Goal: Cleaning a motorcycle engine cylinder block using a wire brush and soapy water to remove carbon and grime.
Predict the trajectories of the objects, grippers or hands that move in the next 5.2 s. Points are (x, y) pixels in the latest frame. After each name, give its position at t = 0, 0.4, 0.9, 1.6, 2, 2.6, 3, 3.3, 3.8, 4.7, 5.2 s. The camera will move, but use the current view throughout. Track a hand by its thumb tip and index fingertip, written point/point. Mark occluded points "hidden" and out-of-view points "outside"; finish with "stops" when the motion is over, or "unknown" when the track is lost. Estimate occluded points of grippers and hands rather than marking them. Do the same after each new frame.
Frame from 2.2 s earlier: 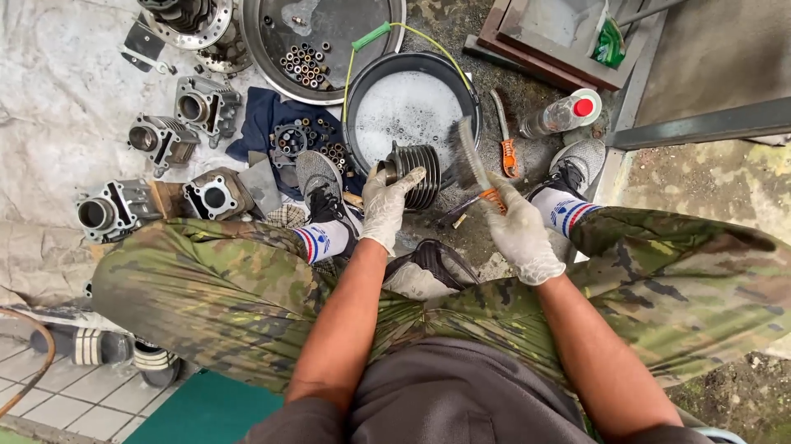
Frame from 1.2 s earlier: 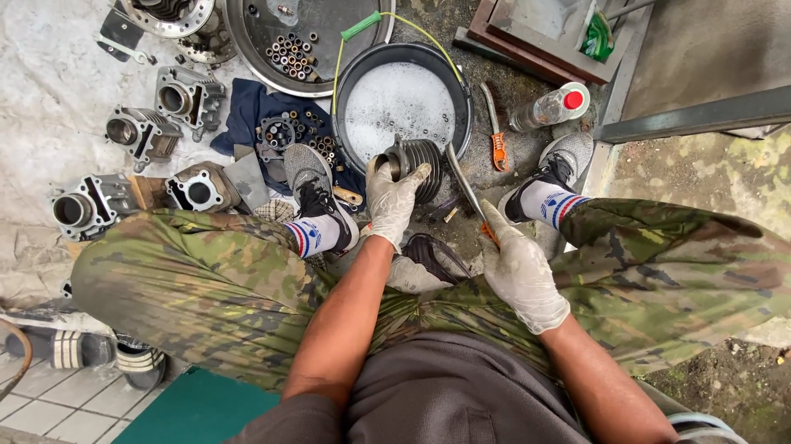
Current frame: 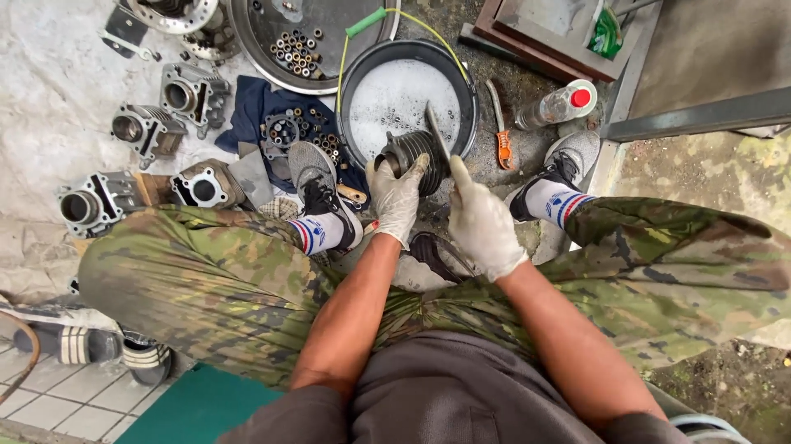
finned engine cylinder block: (415, 162) (416, 166) (419, 169) (398, 171) (408, 169) (419, 175) (418, 170) (421, 174) (407, 172) (398, 165) (404, 164)
orange-handled wire brush: (447, 155) (450, 164) (475, 193) (447, 184) (478, 187) (479, 192) (476, 179) (481, 181) (476, 186) (466, 180) (470, 183)
left hand: (429, 155)/(407, 165) (429, 161)/(405, 163) (436, 170)/(410, 169) (424, 166)/(402, 167) (431, 169)/(405, 169) (444, 181)/(416, 173) (442, 177)/(413, 168) (439, 170)/(400, 151) (428, 179)/(393, 160) (420, 162)/(402, 158) (431, 168)/(411, 162)
right hand: (456, 204)/(453, 162) (457, 199)/(450, 161) (479, 227)/(474, 192) (453, 208)/(449, 187) (495, 218)/(492, 189) (488, 220)/(482, 194) (475, 208)/(469, 189) (485, 209)/(481, 192) (487, 206)/(485, 190) (478, 208)/(474, 179) (483, 212)/(478, 179)

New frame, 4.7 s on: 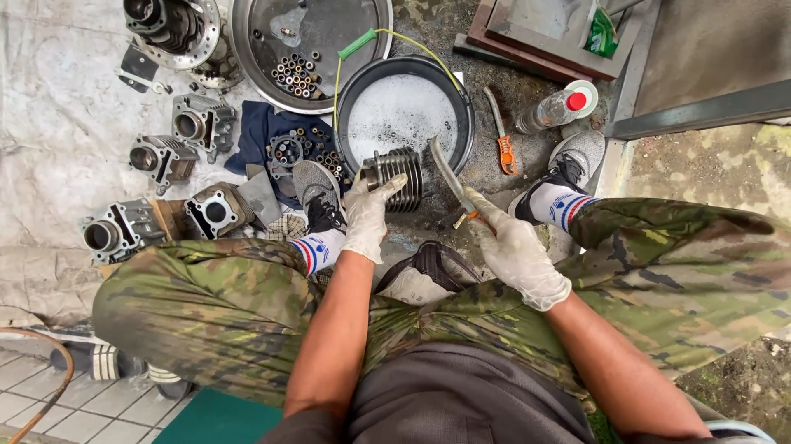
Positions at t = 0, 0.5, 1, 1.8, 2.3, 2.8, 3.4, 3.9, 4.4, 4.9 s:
finned engine cylinder block: (394, 178) (399, 176) (404, 172) (397, 170) (403, 166) (400, 176) (409, 171) (401, 179) (409, 170) (407, 176)
orange-handled wire brush: (459, 191) (463, 195) (454, 188) (442, 185) (454, 202) (440, 171) (442, 186) (446, 215) (487, 163) (456, 184)
left hand: (415, 174)/(398, 171) (426, 180)/(408, 174) (431, 169)/(416, 170) (413, 164)/(401, 170) (425, 172)/(408, 172) (415, 178)/(402, 175) (406, 168)/(396, 175) (410, 162)/(397, 173) (417, 181)/(402, 186) (417, 167)/(394, 183)
right hand: (472, 220)/(467, 189) (477, 223)/(470, 190) (470, 224)/(460, 187) (454, 220)/(449, 183) (461, 244)/(457, 201) (452, 205)/(448, 169) (455, 225)/(450, 183) (459, 259)/(457, 215) (484, 193)/(491, 168) (461, 208)/(466, 186)

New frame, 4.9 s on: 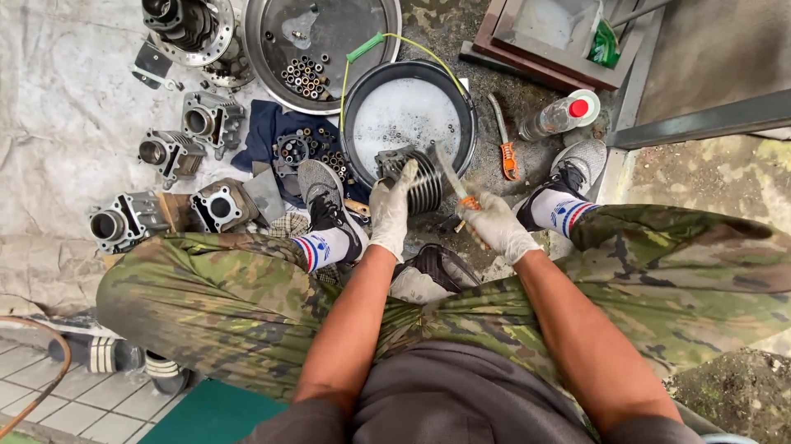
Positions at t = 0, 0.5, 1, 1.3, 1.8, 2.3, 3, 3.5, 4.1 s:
orange-handled wire brush: (459, 189) (465, 212) (471, 216) (463, 218) (455, 183) (459, 222) (454, 214) (450, 183) (477, 180)
left hand: (421, 170)/(397, 186) (426, 183)/(409, 191) (434, 186)/(410, 187) (428, 179)/(411, 184) (427, 186)/(407, 192) (423, 180)/(411, 185) (432, 183)/(414, 186) (415, 178)/(404, 184) (420, 182)/(404, 188)
right hand: (462, 212)/(468, 191) (480, 250)/(479, 214) (474, 248)/(473, 212) (475, 262)/(474, 223) (455, 217)/(457, 184) (472, 270)/(469, 228) (458, 257)/(454, 213) (448, 217)/(448, 180) (475, 211)/(480, 177)

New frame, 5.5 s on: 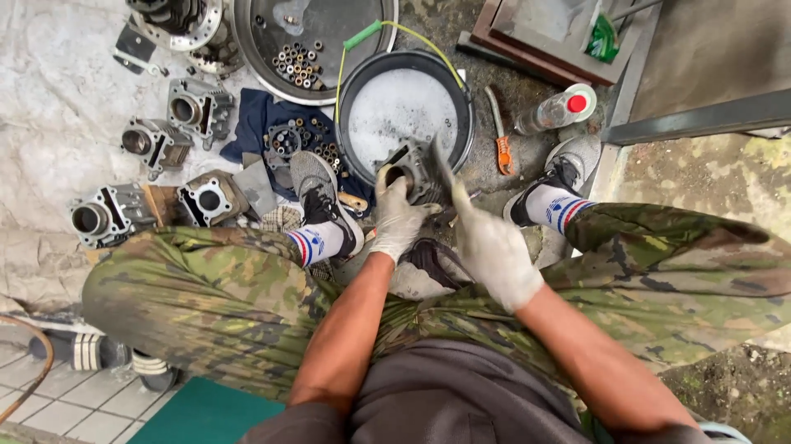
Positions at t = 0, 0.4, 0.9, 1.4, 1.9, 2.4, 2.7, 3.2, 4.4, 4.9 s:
finned engine cylinder block: (410, 170) (408, 169) (406, 172) (406, 168) (405, 170) (402, 168) (403, 165) (397, 164) (393, 171) (408, 179)
orange-handled wire brush: (452, 185) (468, 194) (452, 179) (438, 194) (436, 167) (437, 186) (438, 187) (428, 162) (440, 182) (440, 204)
left hand: (441, 210)/(415, 187) (432, 204)/(407, 176) (436, 212)/(409, 177) (430, 204)/(404, 181) (428, 205)/(403, 181) (423, 206)/(400, 179) (425, 204)/(399, 174) (422, 199)/(395, 174) (397, 212)/(376, 165) (411, 220)/(389, 163)
right hand: (465, 222)/(459, 185) (481, 222)/(482, 199) (451, 210)/(451, 179) (463, 234)/(452, 198) (461, 206)/(445, 172) (460, 209)/(438, 184) (487, 223)/(451, 190) (446, 192)/(444, 161) (473, 205)/(464, 186) (472, 187)/(457, 165)

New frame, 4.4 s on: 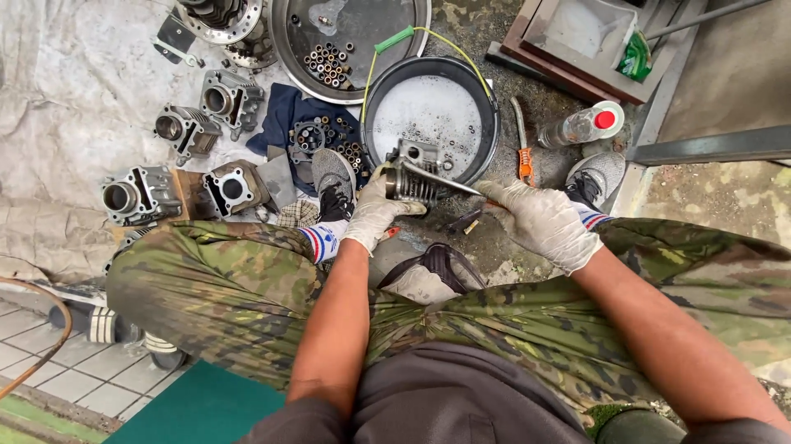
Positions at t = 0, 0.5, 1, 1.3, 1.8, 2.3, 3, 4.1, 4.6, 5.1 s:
finned engine cylinder block: (414, 174) (428, 182) (424, 176) stops
orange-handled wire brush: (461, 187) (459, 209) (454, 187) (451, 192) (458, 182) (462, 179) (458, 199) (456, 197) (452, 198) (487, 181)
left hand: (415, 214)/(397, 167) (428, 224)/(410, 166) (423, 214)/(412, 171) (415, 211)/(412, 175) (423, 208)/(414, 177) (426, 208)/(415, 180) (420, 217)/(411, 181) (414, 215)/(407, 182) (424, 210)/(417, 173) (430, 201)/(420, 174)
right hand: (492, 213)/(484, 193) (492, 195)/(479, 172) (488, 213)/(467, 185) (489, 215)/(466, 192) (488, 212)/(470, 197) (490, 204)/(472, 190) (496, 219)/(471, 199) (494, 200)/(473, 172) (481, 219)/(462, 201) (513, 214)/(497, 185)

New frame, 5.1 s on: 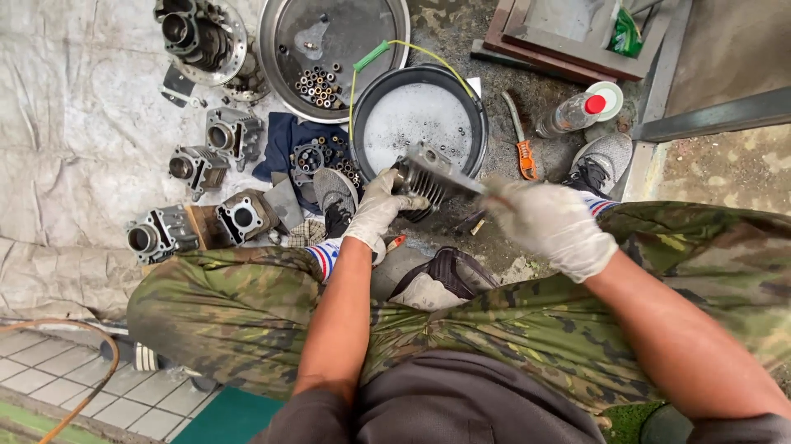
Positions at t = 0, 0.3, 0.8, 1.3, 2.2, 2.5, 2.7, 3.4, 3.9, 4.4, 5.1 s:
finned engine cylinder block: (423, 180) (424, 145) (413, 132) (425, 156) (432, 180) (432, 175) (431, 176) (431, 175) (431, 176) stops
orange-handled wire brush: (470, 185) (518, 121) (533, 122) (518, 116) (466, 157) (463, 158) (465, 157) (453, 188) (464, 163) (465, 163) (476, 167)
left hand: (427, 207)/(415, 181) (434, 161)/(415, 142) (422, 168)/(424, 159) (430, 184)/(409, 165) (448, 196)/(421, 171) (450, 195)/(419, 165) (415, 168)/(407, 174) (435, 207)/(417, 175) (445, 199)/(413, 166) (440, 196)/(415, 167) (417, 169)/(414, 171)
right hand: (498, 216)/(482, 188) (547, 162)/(546, 139) (556, 158)/(567, 125) (549, 155)/(547, 122) (478, 168)/(473, 156) (473, 155)/(476, 164) (472, 152)/(474, 176) (489, 203)/(469, 194) (490, 189)/(479, 170) (476, 178)/(477, 167) (487, 181)/(496, 175)

